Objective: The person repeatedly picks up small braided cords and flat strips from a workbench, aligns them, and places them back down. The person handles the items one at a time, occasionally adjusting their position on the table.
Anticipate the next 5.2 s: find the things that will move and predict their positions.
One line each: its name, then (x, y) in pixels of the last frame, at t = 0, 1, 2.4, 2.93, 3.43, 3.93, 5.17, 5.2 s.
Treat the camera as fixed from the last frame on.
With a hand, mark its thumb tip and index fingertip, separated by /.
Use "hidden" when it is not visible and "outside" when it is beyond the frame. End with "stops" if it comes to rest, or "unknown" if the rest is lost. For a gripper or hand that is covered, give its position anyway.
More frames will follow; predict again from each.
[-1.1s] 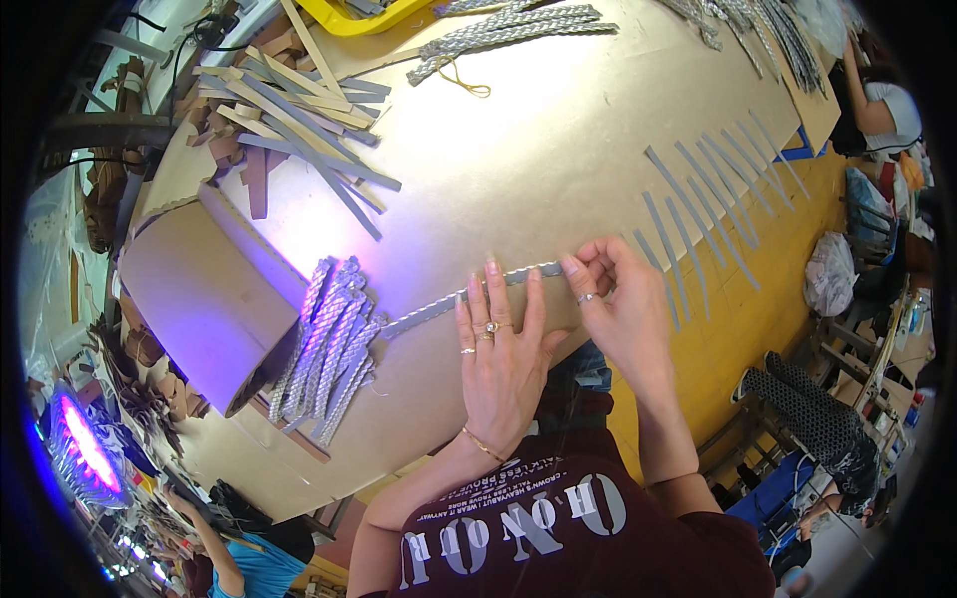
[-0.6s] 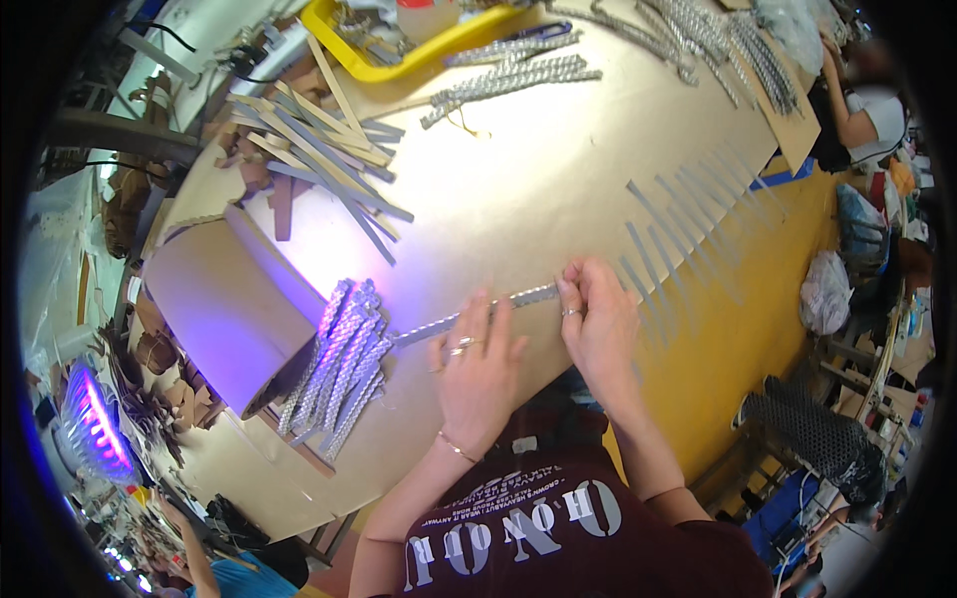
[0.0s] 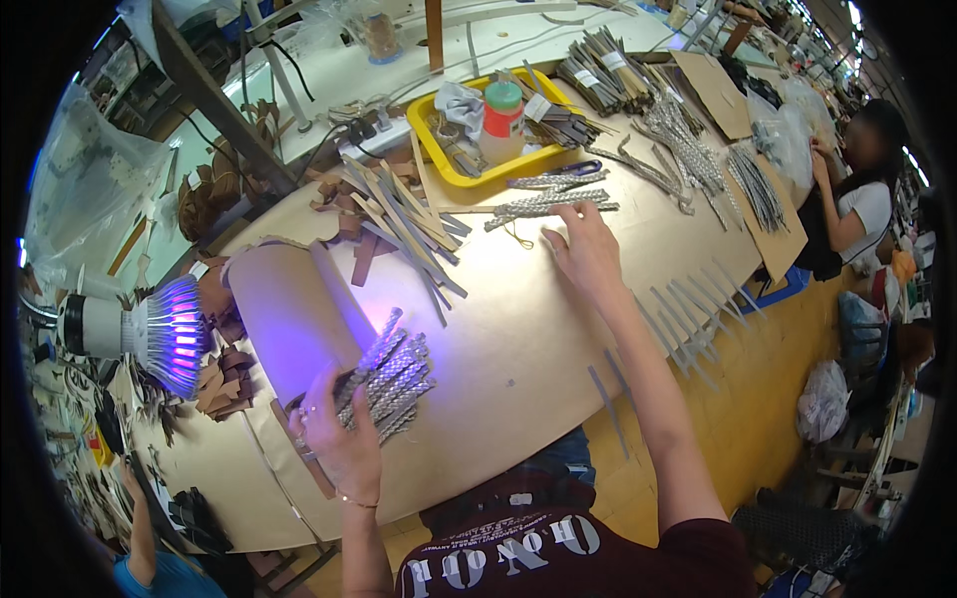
silver braided cord: (547, 212) (541, 345) (530, 362) (530, 363) (523, 360) (523, 360) (531, 367) (532, 366)
flat gray strip: (610, 408) (611, 403) (533, 410) (590, 408) (558, 424) (534, 391) (531, 378) (532, 379)
left hand: (368, 394)/(350, 376) (536, 399)/(520, 342) (488, 371)/(476, 373) (536, 416)/(521, 360) (504, 425)/(507, 418) (483, 404)/(476, 381) (478, 405)/(470, 370) (477, 405)/(469, 370)
right hand: (551, 232)/(558, 219) (611, 404)/(621, 405) (528, 408)/(543, 414) (589, 407)/(590, 421) (541, 427)/(548, 422) (510, 393)/(517, 388) (492, 369)/(504, 373) (493, 371)/(506, 375)

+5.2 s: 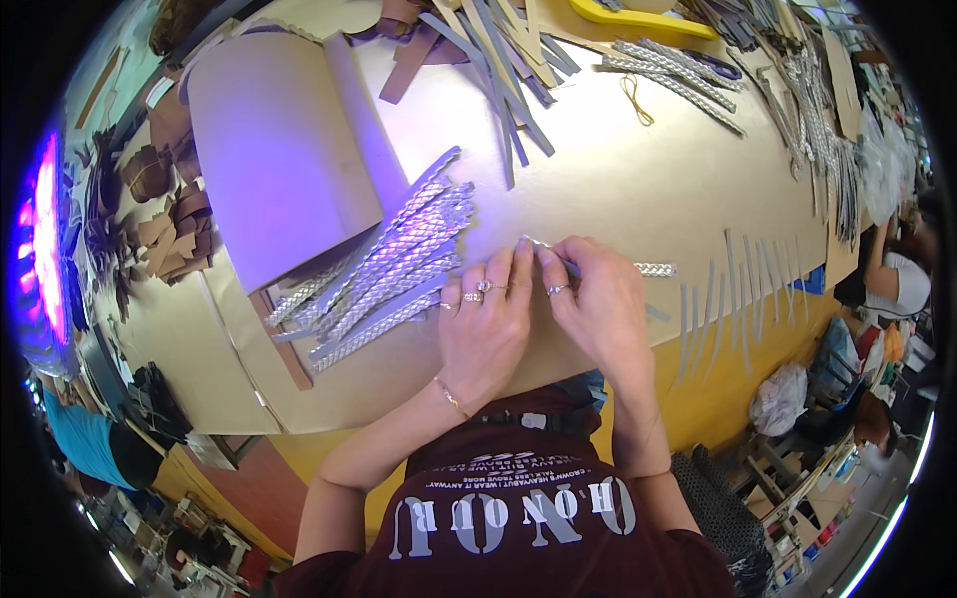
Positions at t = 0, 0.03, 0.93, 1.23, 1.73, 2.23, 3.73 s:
flat gray strip: (594, 280) (594, 280) (591, 262) stops
left hand: (515, 291)/(519, 244) (514, 292)/(518, 244) (511, 287)/(517, 237) (538, 301)/(542, 244) (537, 299)/(542, 243) (528, 295)/(563, 252) (569, 304)/(595, 254)
right hand: (549, 252)/(559, 260) (551, 255)/(561, 262) (571, 252)/(581, 260) (570, 253)/(582, 261) (601, 262)/(612, 270) (598, 259)/(611, 269) (636, 278)/(649, 282)

